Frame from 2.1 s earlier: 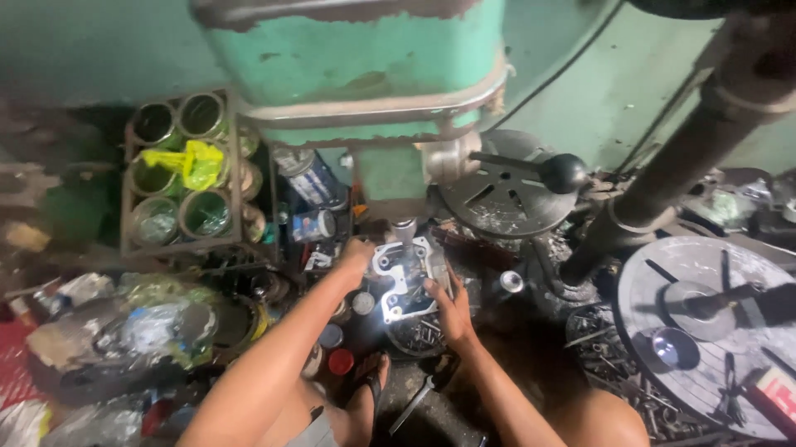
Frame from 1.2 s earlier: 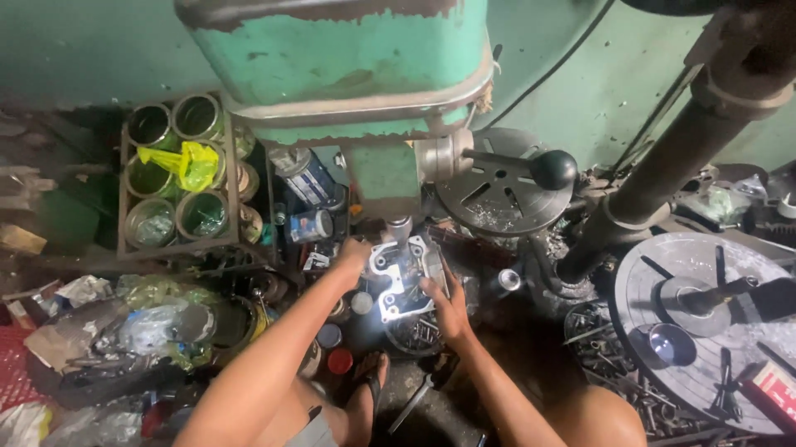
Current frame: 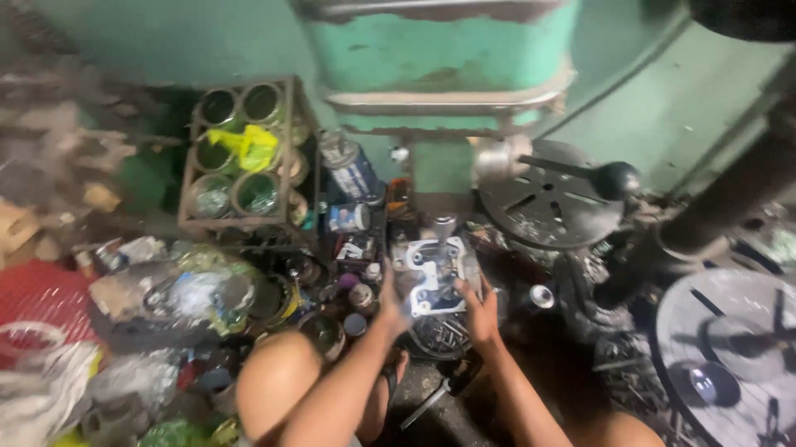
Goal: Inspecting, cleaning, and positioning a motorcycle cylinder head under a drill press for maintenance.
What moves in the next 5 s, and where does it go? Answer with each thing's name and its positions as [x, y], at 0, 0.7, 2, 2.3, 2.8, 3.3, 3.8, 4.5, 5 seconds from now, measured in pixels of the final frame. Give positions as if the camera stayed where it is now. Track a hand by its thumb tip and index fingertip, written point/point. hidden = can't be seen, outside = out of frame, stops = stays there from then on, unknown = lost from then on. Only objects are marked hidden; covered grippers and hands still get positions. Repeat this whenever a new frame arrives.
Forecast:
left hand: [390, 252]/[420, 271] [383, 256]/[415, 285] [387, 252]/[413, 282] [386, 254]/[411, 282] [388, 258]/[419, 270] [388, 247]/[408, 278] [388, 253]/[411, 279] stops

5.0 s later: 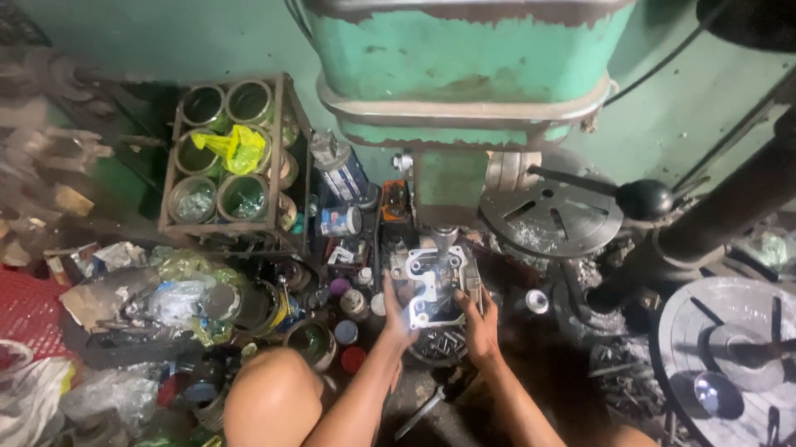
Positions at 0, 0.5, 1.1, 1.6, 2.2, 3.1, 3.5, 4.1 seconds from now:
left hand: [387, 263]/[406, 295] [387, 261]/[406, 296] [388, 270]/[425, 270] [393, 269]/[410, 280] [415, 259]/[429, 274] stops
right hand: [453, 288]/[457, 277] [452, 287]/[456, 275] [459, 290]/[457, 275] [461, 292]/[462, 273] [459, 268]/[479, 259] [454, 265]/[465, 251] stops

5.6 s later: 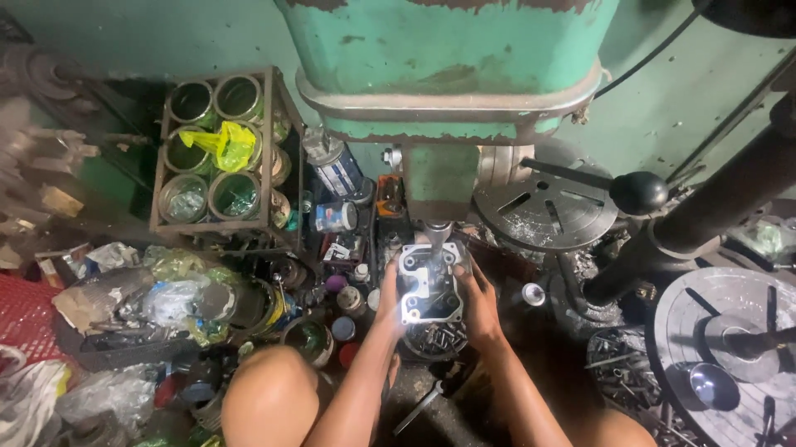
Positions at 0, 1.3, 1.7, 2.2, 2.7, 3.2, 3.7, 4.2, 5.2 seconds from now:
right hand: [447, 265]/[459, 251] [448, 266]/[460, 251] [449, 264]/[461, 251] [447, 265]/[459, 249] [448, 264]/[460, 249] [453, 260]/[464, 247] [449, 262]/[461, 248] [432, 285]/[459, 252] [434, 292]/[462, 257]

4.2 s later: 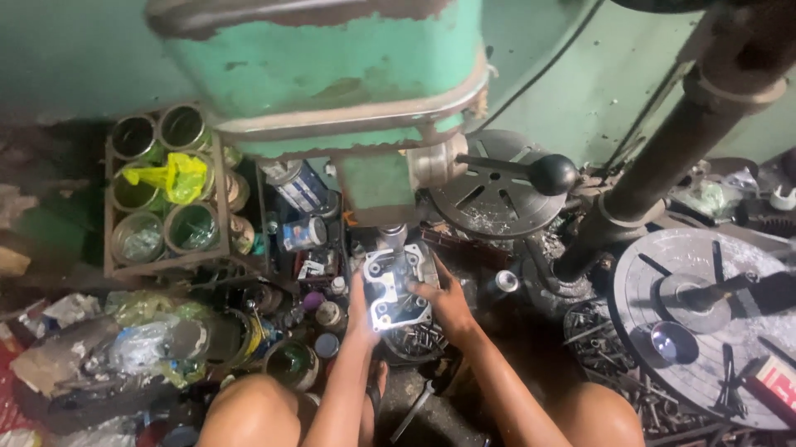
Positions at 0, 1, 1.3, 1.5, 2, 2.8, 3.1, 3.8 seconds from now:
left hand: [363, 261]/[386, 275] [358, 267]/[380, 275] [344, 269]/[363, 265] [350, 297]/[338, 285] [680, 376]/[693, 348] [691, 368]/[686, 353] [691, 371]/[695, 355] [463, 311]/[465, 304]
right hand: [395, 288]/[421, 251] [401, 294]/[427, 256] [414, 285]/[440, 252] [417, 286]/[443, 254] [418, 290]/[439, 257] [412, 291]/[433, 259] [414, 292]/[436, 260] [413, 281]/[438, 249]

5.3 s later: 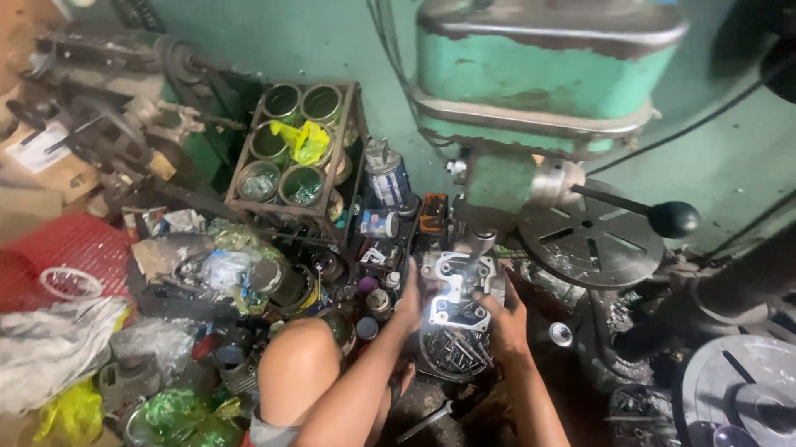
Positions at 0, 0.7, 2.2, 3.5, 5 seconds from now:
left hand: [414, 256]/[438, 267] [464, 236]/[457, 251] [448, 244]/[447, 245] [454, 240]/[456, 243] [454, 239]/[457, 242]
right hand: [462, 290]/[491, 266] [464, 289]/[494, 262] [467, 282]/[498, 260] [475, 283]/[502, 257] [479, 282]/[506, 261]

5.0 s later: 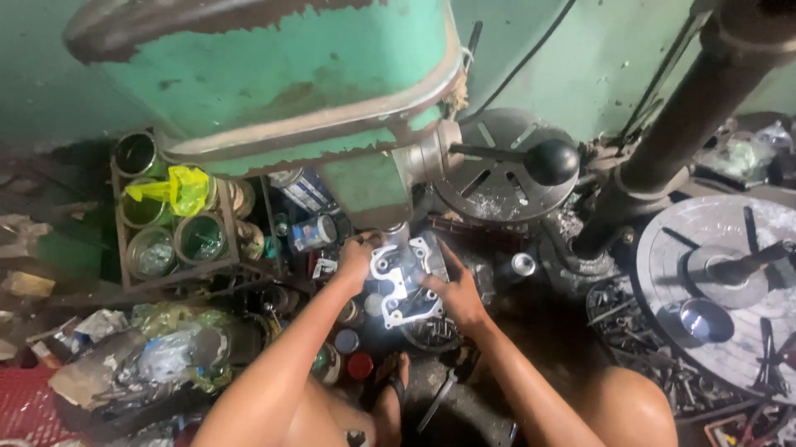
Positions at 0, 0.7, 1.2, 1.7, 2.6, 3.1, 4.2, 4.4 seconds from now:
left hand: [377, 236]/[383, 235] [376, 239]/[383, 232] [375, 242]/[383, 235] [362, 253]/[366, 284] [384, 268]/[414, 266] stops
right hand: [411, 279]/[433, 239] [408, 280]/[431, 242] [405, 284]/[428, 241] stops

